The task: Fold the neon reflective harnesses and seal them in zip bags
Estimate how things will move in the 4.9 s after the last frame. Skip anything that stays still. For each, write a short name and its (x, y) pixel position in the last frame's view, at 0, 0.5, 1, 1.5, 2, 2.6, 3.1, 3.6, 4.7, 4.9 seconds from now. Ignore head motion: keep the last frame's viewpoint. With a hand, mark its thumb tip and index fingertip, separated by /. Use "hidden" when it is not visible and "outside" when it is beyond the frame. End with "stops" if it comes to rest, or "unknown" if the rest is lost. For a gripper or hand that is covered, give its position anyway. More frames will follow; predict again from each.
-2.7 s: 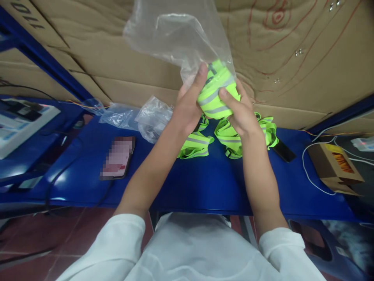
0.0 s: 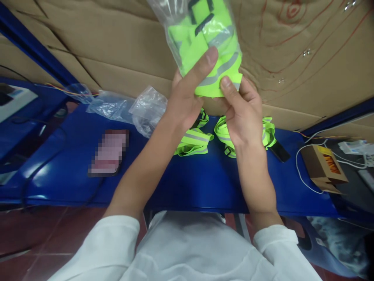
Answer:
clear zip bag: (198, 27) (189, 25) (224, 91) (227, 132) (225, 134) (216, 133) (209, 141) (215, 142) stops
folded neon reflective harness: (207, 48) (200, 39) (217, 101) (227, 139) (224, 139) (215, 141) (209, 147) (216, 147) (216, 143) (217, 143)
left hand: (219, 55)/(227, 46) (218, 63)/(229, 60) (237, 80)/(241, 118) (229, 118)/(235, 99) (215, 124)/(215, 126) (209, 121)/(225, 105) (203, 127)/(212, 112) (209, 129)/(207, 124) (219, 127)/(213, 126) (220, 127)/(215, 127)
right hand: (223, 76)/(223, 72) (222, 82)/(219, 60) unknown

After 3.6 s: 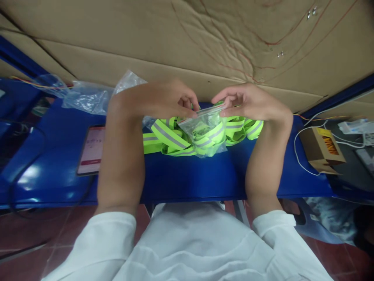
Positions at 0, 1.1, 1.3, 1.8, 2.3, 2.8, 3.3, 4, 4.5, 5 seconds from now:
clear zip bag: (207, 131) (208, 129) (208, 129) (210, 129) (210, 131) (211, 131) (212, 130) (212, 129) (214, 128) (218, 130)
folded neon reflective harness: (208, 136) (208, 132) (209, 132) (211, 132) (211, 133) (211, 133) (212, 133) (212, 133) (214, 131) (218, 133)
left hand: (199, 116)/(197, 111) (210, 114)/(204, 113) (211, 114)/(206, 114) (213, 115)/(209, 113) (210, 116)/(210, 114) (210, 114)/(211, 114) (212, 111)/(215, 113) (213, 109)/(216, 112) (204, 110)/(208, 112) (207, 111)/(211, 111)
right hand: (217, 117)/(212, 108) (215, 111)/(221, 109) (216, 112)/(222, 108) (216, 114)/(221, 111) (213, 116)/(216, 114) (214, 115)/(216, 113) (220, 114)/(220, 112) (223, 110)/(225, 109) (228, 110)/(228, 108) (218, 113)/(219, 113)

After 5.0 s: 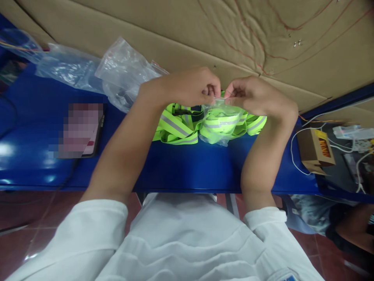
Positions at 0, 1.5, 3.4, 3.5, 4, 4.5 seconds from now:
clear zip bag: (220, 122) (239, 102) hidden hidden hidden hidden
folded neon reflective harness: (220, 125) (236, 111) hidden hidden hidden hidden
loose neon harness with black buckle: (177, 125) (177, 125) (194, 124) (195, 123) (203, 119) (202, 118)
left hand: (212, 99)/(215, 100) (219, 85)/(219, 79) (219, 91)/(228, 70) (218, 91)/(231, 65) (216, 77)/(227, 61) (216, 82)/(219, 70)
right hand: (223, 103)/(225, 103) (251, 90)/(248, 88) (211, 88)/(217, 81) (220, 74)/(226, 76) (242, 53)/(243, 51) (238, 54)/(240, 59)

